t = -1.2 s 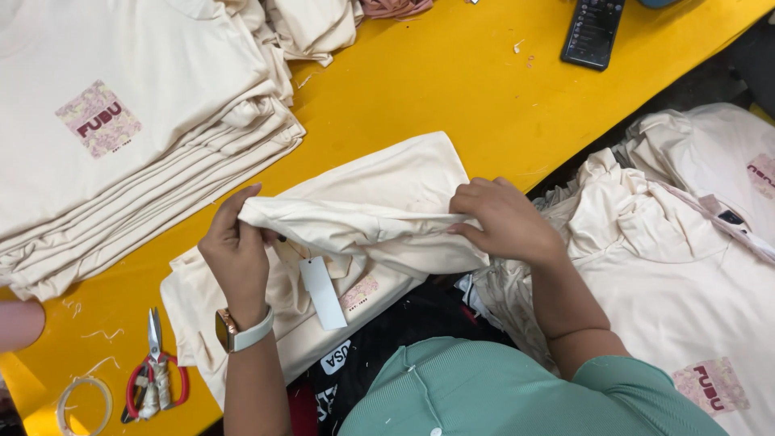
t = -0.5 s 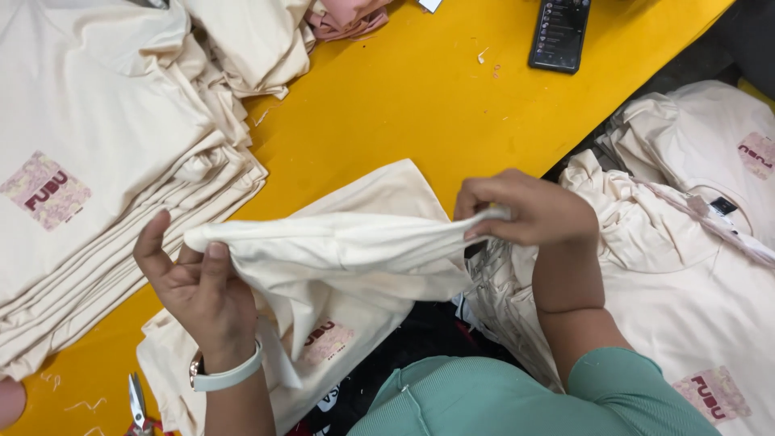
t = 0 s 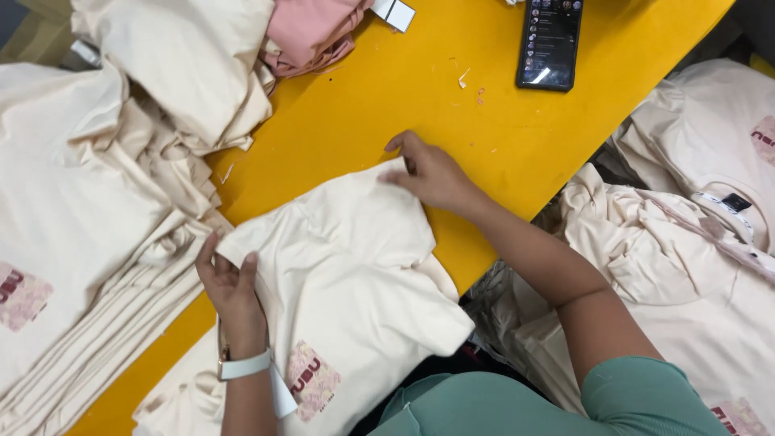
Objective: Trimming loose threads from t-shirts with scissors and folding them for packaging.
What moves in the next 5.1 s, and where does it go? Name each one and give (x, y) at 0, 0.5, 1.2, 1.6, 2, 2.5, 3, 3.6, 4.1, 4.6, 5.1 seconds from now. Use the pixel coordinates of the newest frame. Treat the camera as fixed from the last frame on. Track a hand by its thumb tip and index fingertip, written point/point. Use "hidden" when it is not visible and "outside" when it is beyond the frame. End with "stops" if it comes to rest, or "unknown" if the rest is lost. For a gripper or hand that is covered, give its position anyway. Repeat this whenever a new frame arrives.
cream FUBU t-shirt with hang tag: (339, 291) (340, 276) (333, 297) (326, 305) (306, 348) (311, 363) (305, 379) (305, 352) stops
left hand: (250, 255)/(211, 237) (243, 262)/(188, 249) (258, 271)/(213, 235) (382, 265)/(307, 224) (210, 348)/(261, 317) (272, 415)/(237, 386) (312, 425)/(306, 409) (284, 414)/(282, 393) (283, 413)/(281, 390) (278, 413)/(276, 391) (277, 416)/(275, 393)
right hand: (383, 177)/(389, 152) (401, 162)/(395, 159) (402, 134)/(410, 134) (397, 144)/(403, 143) (332, 332)/(298, 303) (333, 323)/(310, 297) (339, 367)/(322, 349) (419, 235)/(420, 206) (496, 113)/(537, 63) (522, 100)/(593, 32) (521, 98)/(589, 28)

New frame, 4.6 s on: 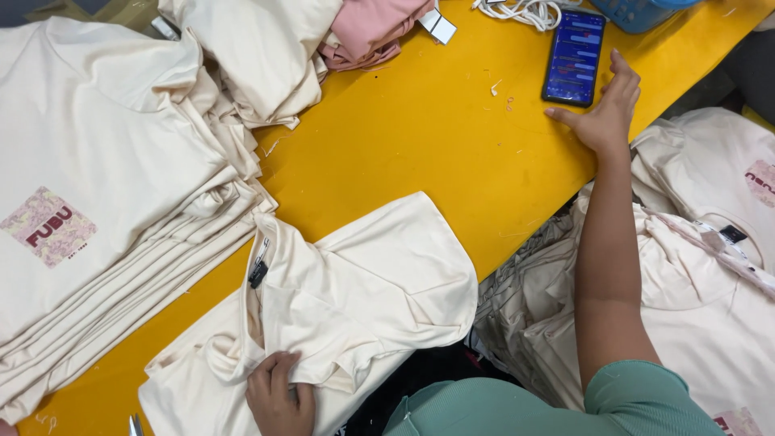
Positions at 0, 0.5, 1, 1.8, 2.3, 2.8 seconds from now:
right hand: (548, 106)/(614, 52) (548, 104)/(611, 49) (560, 89)/(603, 47) (559, 90)/(611, 45) (562, 86)/(606, 41) (566, 77)/(589, 36)

